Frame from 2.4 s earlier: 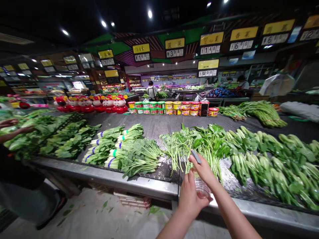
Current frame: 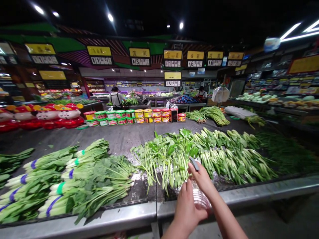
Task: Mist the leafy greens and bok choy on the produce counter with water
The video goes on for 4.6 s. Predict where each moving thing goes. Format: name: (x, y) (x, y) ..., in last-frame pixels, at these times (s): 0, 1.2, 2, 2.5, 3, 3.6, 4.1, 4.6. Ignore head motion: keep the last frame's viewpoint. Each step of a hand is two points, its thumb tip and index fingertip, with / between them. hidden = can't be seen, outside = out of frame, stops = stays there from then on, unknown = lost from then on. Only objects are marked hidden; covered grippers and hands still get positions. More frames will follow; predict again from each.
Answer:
clear pink spray bottle with grey nozzle: (199, 187) (214, 182) (211, 210) (200, 223) (197, 227) (205, 196) (207, 184) (189, 191)
left hand: (208, 214)/(190, 179) (224, 207)/(207, 174) (225, 234)/(204, 197) outside/(194, 207) outside/(190, 210) (217, 226)/(201, 187) (209, 179)/(204, 168) unknown
right hand: (189, 163)/(187, 164) (208, 163)/(205, 157) (199, 182)/(197, 179) (186, 195)/(186, 191) (182, 200)/(181, 195) (203, 188)/(202, 173) (206, 189)/(205, 175) (195, 197)/(192, 180)

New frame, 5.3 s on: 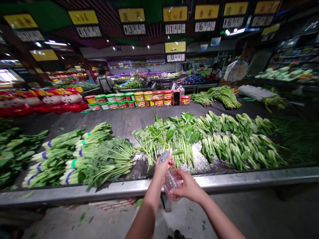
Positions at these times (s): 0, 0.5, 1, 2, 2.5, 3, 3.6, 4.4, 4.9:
clear pink spray bottle with grey nozzle: (171, 178) (171, 173) (176, 167) (184, 162) (179, 159) (173, 162) (161, 167) (146, 175) (136, 182)
left hand: (173, 154)/(171, 155) (176, 151)/(176, 148) (180, 144)/(180, 147) (190, 141)/(187, 140) (185, 138)/(182, 136) unknown
right hand: (172, 193)/(172, 171) (170, 188)/(174, 166) (173, 183)/(179, 160) (180, 178)/(185, 155) (177, 177)/(181, 153) (171, 178)/(176, 154) (160, 183)/(165, 157) (144, 195)/(150, 166) (135, 203)/(142, 170)

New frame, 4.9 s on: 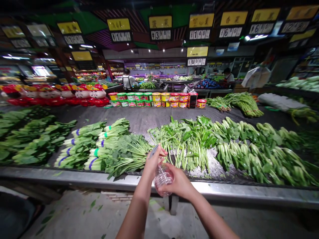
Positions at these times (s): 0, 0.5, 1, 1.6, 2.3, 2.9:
clear pink spray bottle with grey nozzle: (161, 173) (155, 176) (145, 183) (139, 188) (140, 190) (133, 202)
left hand: (162, 145)/(165, 151) (155, 148)/(159, 152) (147, 152)/(152, 160) (138, 155)/(145, 162) (138, 158)/(146, 160) (144, 163)/(146, 175)
right hand: (160, 192)/(164, 164) (153, 196)/(159, 166) (140, 206)/(148, 174) (134, 211)/(144, 176) (135, 214)/(144, 180) (131, 222)/(137, 198)

